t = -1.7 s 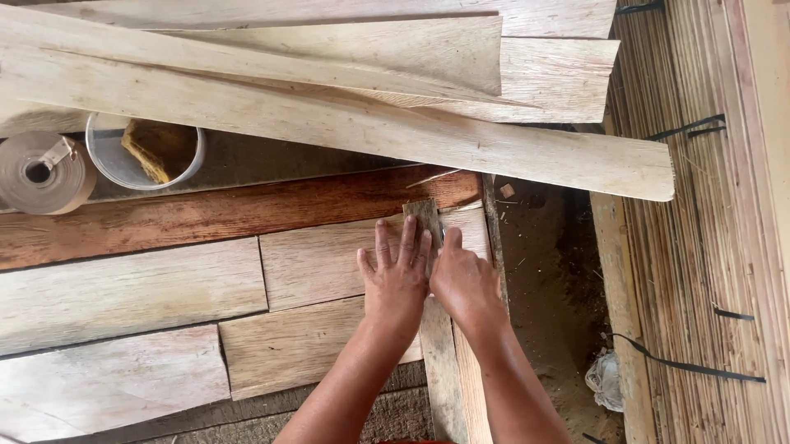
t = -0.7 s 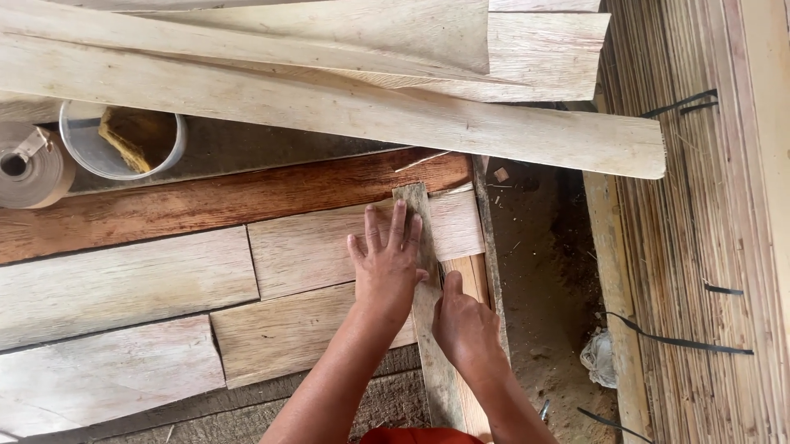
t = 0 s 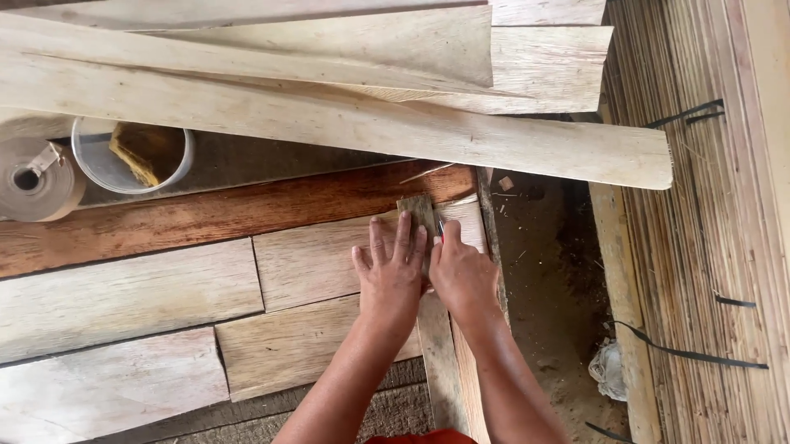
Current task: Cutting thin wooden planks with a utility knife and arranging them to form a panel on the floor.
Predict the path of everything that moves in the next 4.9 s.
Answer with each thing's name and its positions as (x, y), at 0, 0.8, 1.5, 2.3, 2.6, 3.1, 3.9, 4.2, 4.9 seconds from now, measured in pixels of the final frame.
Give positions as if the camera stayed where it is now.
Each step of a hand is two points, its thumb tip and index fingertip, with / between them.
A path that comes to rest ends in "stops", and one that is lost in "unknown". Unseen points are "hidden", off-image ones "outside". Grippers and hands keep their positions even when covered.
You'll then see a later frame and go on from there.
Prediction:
red utility knife: (441, 228) (441, 230) (443, 266) (453, 294) (438, 229) (439, 224) (441, 260) (463, 340) (435, 322)
left hand: (424, 289)/(422, 236) (424, 288)/(423, 236) (424, 290)/(421, 236) (431, 292)/(422, 228) (423, 288)/(422, 236) (425, 287)/(422, 236) (423, 288)/(421, 233) (426, 290)/(419, 233) (355, 358)/(344, 323)
right hand: (437, 248)/(446, 247) (438, 243)/(443, 244) (446, 289)/(449, 286) (453, 310)/(463, 309) (437, 245)/(446, 248) (439, 240)/(443, 241) (441, 278)/(449, 278) (447, 314)/(454, 314) (400, 390)/(432, 358)

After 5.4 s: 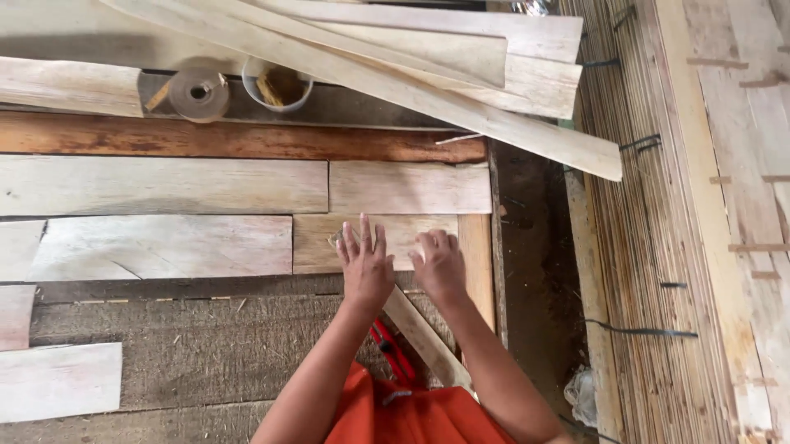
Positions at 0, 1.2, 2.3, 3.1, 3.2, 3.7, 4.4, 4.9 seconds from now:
red utility knife: (391, 352) (391, 352) (391, 352) (391, 352) (391, 352) (391, 352) (395, 315) (395, 315)
short pinkish veneer plank: (410, 187) (414, 169) (336, 305) (295, 358) (293, 356) (278, 357) (288, 362) (291, 371)
small square veneer offcut: hidden hidden hidden (414, 347) (409, 344) (402, 374) (434, 360) (434, 360)
left hand: (392, 261)/(381, 227) (377, 211)/(352, 183) (332, 323)/(334, 303) (332, 385)/(308, 354) (326, 378)/(313, 356) (311, 375)/(307, 359) (304, 381)/(269, 378) (325, 404)/(287, 376)
right hand: (415, 255)/(420, 242) (416, 195)/(413, 185) (474, 286)/(461, 294) (395, 343)/(410, 320) (392, 348)/(406, 330) (387, 384)/(394, 370) (383, 368)/(382, 352) (389, 358)/(396, 337)

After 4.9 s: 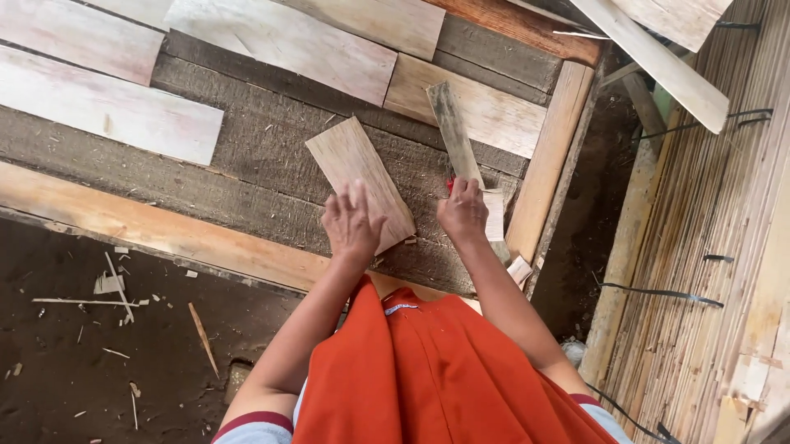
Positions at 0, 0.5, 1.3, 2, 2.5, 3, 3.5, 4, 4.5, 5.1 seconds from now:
red utility knife: (451, 187) (447, 233) (422, 227) (419, 232) (419, 236) (424, 240) (414, 219) (416, 226) (423, 236) (466, 253)
left hand: (383, 217)/(359, 181) (402, 214)/(382, 178) (407, 215)/(384, 180) (406, 214)/(383, 179) (408, 214)/(383, 178) (407, 214)/(383, 178) (406, 214)/(383, 178) (405, 213)/(382, 178) (407, 213)/(383, 177) (345, 155)/(322, 128)
right hand: (446, 204)/(457, 189) (439, 197)/(431, 207) (421, 232)/(415, 201) (425, 242)/(417, 211) (426, 251)/(421, 219) (432, 263)/(426, 234) (422, 236)/(415, 204) (422, 243)/(416, 210) (433, 265)/(427, 236) (395, 248)/(408, 221)

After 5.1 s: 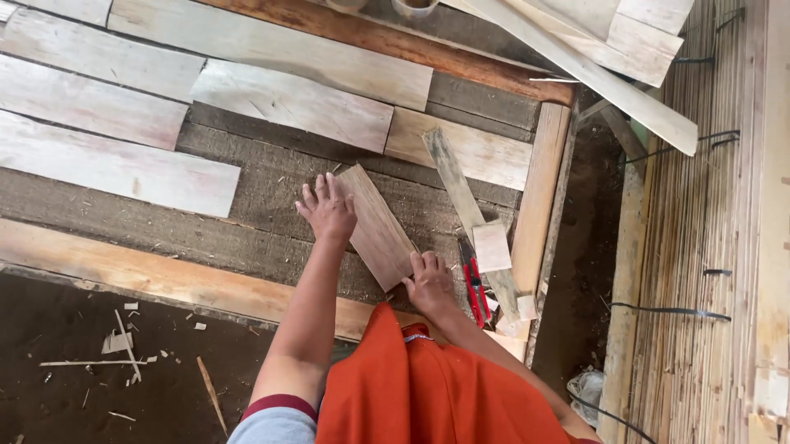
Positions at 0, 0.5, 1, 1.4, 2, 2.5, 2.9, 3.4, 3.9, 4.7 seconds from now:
short pinkish veneer plank: (374, 227) (376, 204) (464, 141) (491, 106) stops
left hand: (352, 200)/(329, 177) (326, 165)/(322, 167) (405, 142)/(398, 125) (437, 118)/(432, 93) (428, 105)/(435, 84) (430, 108)/(438, 83) (457, 95)/(456, 69) (461, 97)/(453, 74) (497, 115)/(509, 88) (494, 117)/(498, 89)
right hand: (404, 284)/(414, 256) (419, 239)/(436, 221) (515, 166)/(529, 157) (528, 134)/(548, 126) (526, 139)/(539, 129) (529, 131)/(542, 120) (528, 125)/(538, 115) (531, 114)/(535, 104) (533, 107)/(530, 100) (536, 137)/(544, 119)

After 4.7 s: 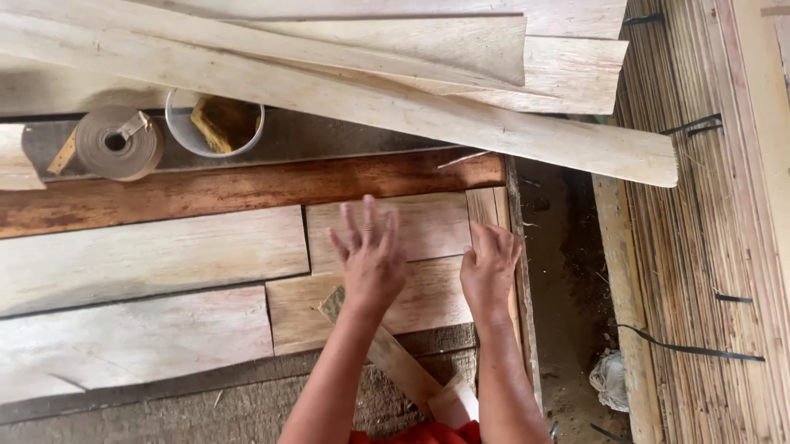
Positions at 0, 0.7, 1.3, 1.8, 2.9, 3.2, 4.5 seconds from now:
left hand: (404, 248)/(396, 210) (327, 279)/(322, 240) (313, 261)/(310, 238) (307, 265)/(304, 230) (300, 255)/(302, 222) (316, 257)/(309, 221) (327, 300)/(311, 273)
right hand: (470, 251)/(472, 227) (465, 260)/(468, 233) (404, 256)/(407, 229) (398, 257)/(405, 228) (361, 254)/(351, 223) (353, 254)/(353, 219) (381, 281)/(393, 266)

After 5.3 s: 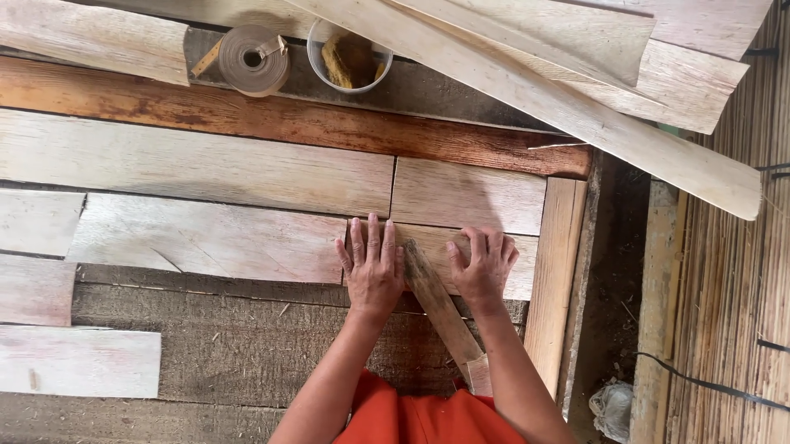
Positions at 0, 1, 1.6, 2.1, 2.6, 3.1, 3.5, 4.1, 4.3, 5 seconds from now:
red utility knife: hidden hidden hidden (473, 414) (473, 414) (488, 422) (502, 429) (540, 426) (553, 426) (515, 389)
weathered wooden straightedge: (453, 331) (453, 331) (453, 331) (453, 331) (453, 331) (453, 331) (453, 331) (453, 331) (458, 334) (403, 355)
small square veneer offcut: (481, 375) (481, 375) (481, 375) (485, 378) (482, 380) (428, 399) (455, 401) (503, 404) (520, 400) (475, 401)
left hand: (399, 248)/(390, 221) (402, 254)/(399, 223) (421, 266)/(419, 238) (435, 357)/(436, 342) (478, 410)/(460, 380) (420, 419)/(420, 394) (441, 424)/(438, 398) (486, 386)/(480, 383) (477, 402)/(476, 392) (467, 431)/(467, 396)
right hand: (450, 244)/(464, 235) (454, 256)/(464, 244) (452, 262)/(460, 248) (478, 362)/(478, 346) (499, 406)/(503, 381) outside/(468, 409) outside/(489, 422) (536, 437)/(532, 421) (551, 439)/(550, 424) (522, 439)/(516, 417)

